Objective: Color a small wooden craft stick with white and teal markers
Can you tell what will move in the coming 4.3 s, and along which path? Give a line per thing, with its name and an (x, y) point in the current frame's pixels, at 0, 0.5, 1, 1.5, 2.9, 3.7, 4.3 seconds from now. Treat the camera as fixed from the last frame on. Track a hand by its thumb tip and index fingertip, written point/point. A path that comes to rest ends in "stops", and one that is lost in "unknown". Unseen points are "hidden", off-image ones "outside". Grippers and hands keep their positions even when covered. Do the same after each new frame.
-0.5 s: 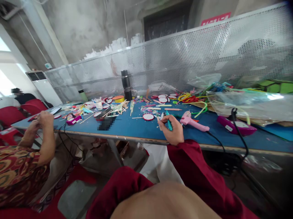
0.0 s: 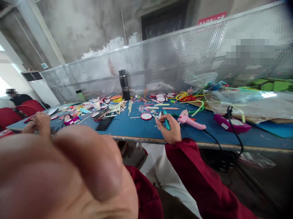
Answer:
right hand: (157, 121)/(159, 121) (158, 120)/(160, 122) (159, 120)/(162, 119) (165, 119)/(165, 117) (164, 120)/(163, 124) stops

